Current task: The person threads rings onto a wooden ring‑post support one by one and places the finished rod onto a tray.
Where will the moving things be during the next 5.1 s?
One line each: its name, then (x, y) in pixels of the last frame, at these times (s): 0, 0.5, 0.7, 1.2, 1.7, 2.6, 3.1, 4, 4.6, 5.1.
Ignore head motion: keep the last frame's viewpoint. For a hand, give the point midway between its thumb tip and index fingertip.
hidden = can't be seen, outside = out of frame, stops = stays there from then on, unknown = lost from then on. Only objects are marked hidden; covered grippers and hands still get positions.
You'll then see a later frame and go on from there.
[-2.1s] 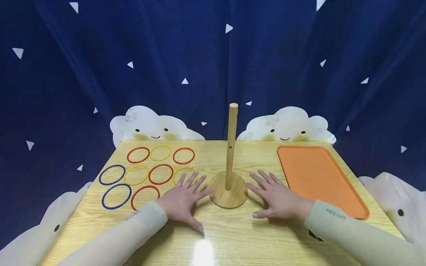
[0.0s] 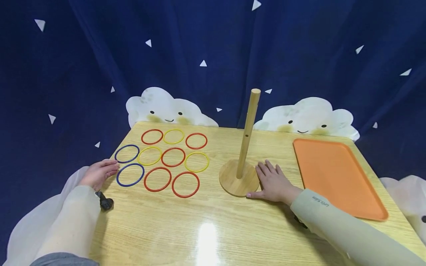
blue plastic ring: (130, 175) (130, 175) (131, 174) (136, 165) (141, 155) (210, 91) (244, 97) (244, 147) (238, 173) (237, 175)

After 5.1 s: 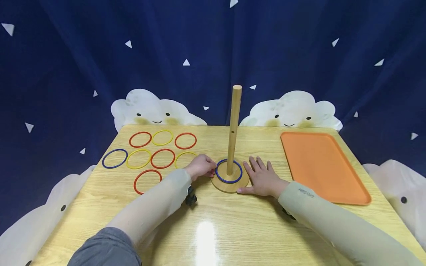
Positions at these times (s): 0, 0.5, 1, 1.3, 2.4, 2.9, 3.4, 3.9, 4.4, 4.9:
red plastic ring: (148, 183) (148, 183) (148, 183) (148, 183) (153, 171) (173, 122) (217, 91) (236, 114) (229, 154) (229, 169)
left hand: (219, 167) (181, 152) (142, 162) (135, 171) (144, 168) (161, 123) (199, 92) (220, 113) (219, 150) (221, 164)

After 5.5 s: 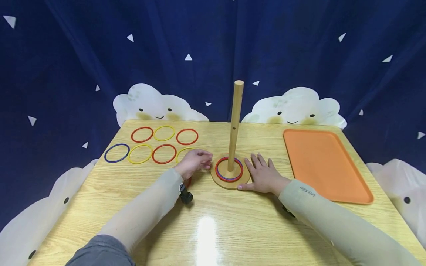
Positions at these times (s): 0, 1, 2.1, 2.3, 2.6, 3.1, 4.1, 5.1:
red plastic ring: (178, 180) (178, 180) (176, 183) (175, 182) (171, 181) (196, 124) (234, 109) (229, 169)
left hand: (213, 157) (166, 163) (173, 170) (173, 172) (172, 171) (182, 124) (219, 107) (220, 164)

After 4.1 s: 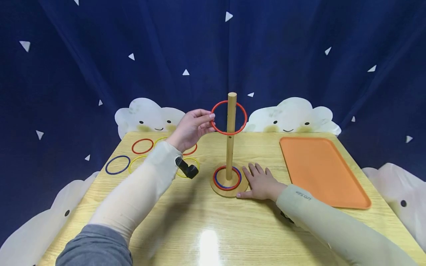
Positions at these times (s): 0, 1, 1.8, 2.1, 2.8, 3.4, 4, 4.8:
red plastic ring: (229, 118) (227, 176) stops
yellow plastic ring: (187, 167) (187, 167) (187, 167) (188, 167) (197, 168) (198, 168) (184, 166) (191, 153)
left hand: (215, 116) (218, 172) (180, 160) (178, 161) (186, 162) (189, 165) (182, 165) (182, 150)

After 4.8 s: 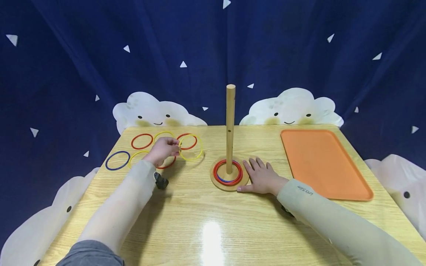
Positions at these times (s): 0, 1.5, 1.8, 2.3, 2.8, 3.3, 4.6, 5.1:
yellow plastic ring: (190, 148) (229, 139) (226, 163) (227, 169) (221, 168) stops
red plastic ring: (164, 159) (164, 159) (164, 159) (164, 159) (164, 159) (164, 159) (175, 167) (175, 160)
left hand: (182, 145) (217, 137) (216, 157) (216, 163) (175, 149) (157, 153) (166, 163) (167, 157)

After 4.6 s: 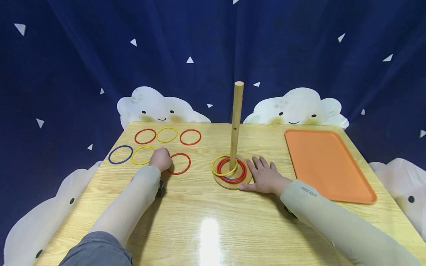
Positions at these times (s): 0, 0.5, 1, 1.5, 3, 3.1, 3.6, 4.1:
red plastic ring: (178, 163) (178, 157) (195, 116) (222, 75) (228, 165) stops
left hand: (169, 159) (170, 153) (185, 119) (204, 85) (220, 161) (219, 161) (172, 144) (135, 146)

